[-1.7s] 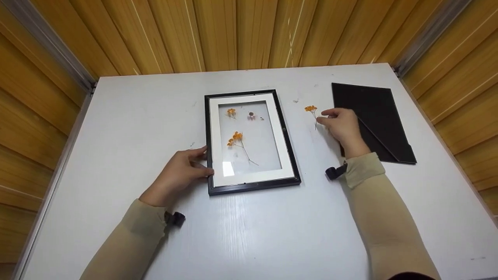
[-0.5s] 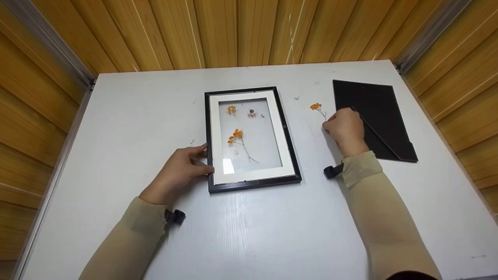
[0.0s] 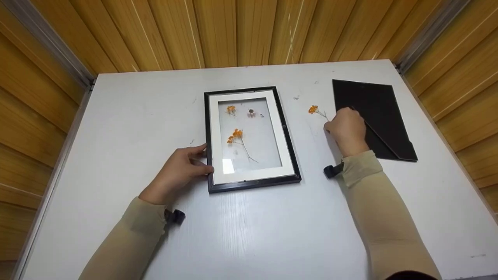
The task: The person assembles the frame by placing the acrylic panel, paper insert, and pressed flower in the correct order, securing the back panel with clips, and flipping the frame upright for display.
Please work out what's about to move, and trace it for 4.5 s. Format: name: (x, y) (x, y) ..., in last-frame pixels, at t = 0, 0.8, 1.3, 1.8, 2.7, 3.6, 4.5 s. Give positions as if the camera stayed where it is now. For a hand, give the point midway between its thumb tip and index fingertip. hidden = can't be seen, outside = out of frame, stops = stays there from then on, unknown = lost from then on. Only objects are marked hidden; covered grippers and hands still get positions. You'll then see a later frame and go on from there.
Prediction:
orange pressed flower sprig: (317, 112) (298, 106) (277, 115) (263, 129) (257, 140) stops
right hand: (337, 131) (314, 127) (297, 137) (289, 150) (280, 156) (368, 108) (391, 129)

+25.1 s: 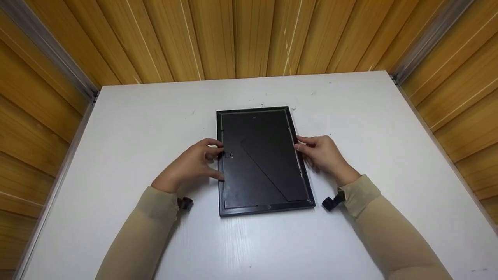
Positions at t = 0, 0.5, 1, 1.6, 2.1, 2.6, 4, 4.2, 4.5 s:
left hand: (230, 166) (227, 162) (227, 161) (228, 163) (231, 164) (230, 169) (237, 173) (237, 180) unknown

